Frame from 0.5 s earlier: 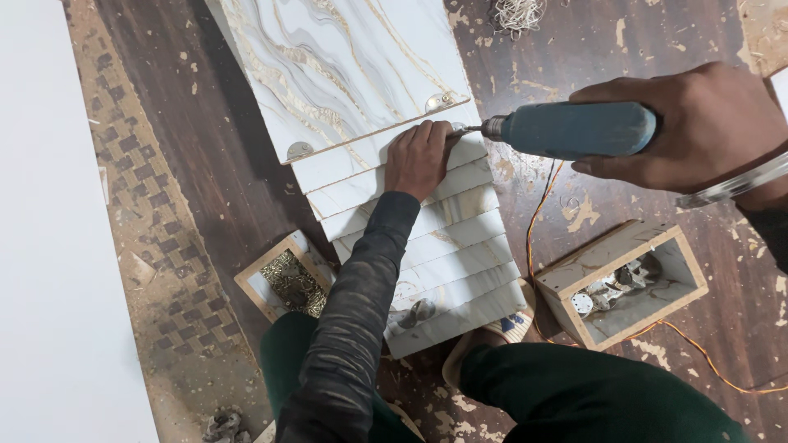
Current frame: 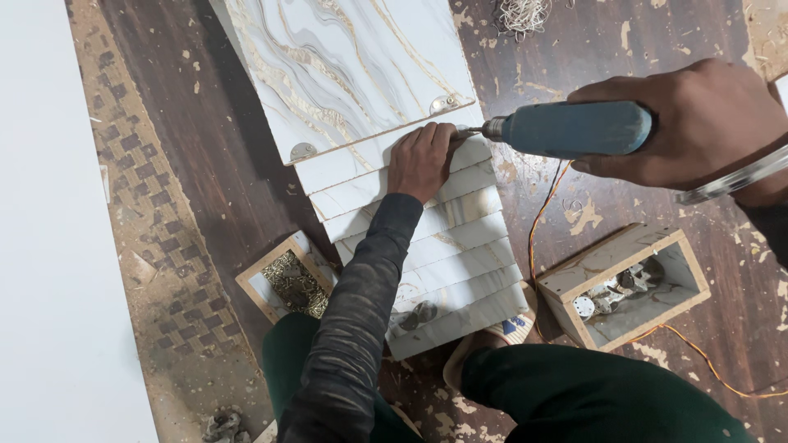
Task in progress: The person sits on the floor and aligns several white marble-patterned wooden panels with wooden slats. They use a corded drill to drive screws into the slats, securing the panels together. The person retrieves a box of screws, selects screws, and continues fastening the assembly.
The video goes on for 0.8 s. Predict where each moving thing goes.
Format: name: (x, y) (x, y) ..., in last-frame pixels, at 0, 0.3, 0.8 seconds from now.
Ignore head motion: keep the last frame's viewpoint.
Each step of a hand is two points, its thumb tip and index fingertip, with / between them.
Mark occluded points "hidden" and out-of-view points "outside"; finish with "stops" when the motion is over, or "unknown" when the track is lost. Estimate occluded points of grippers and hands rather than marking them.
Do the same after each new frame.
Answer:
blue-grey corded drill: (570, 129) (550, 120) (529, 120)
right hand: (588, 165)/(585, 96) (572, 155)/(571, 87) (548, 148)/(556, 87)

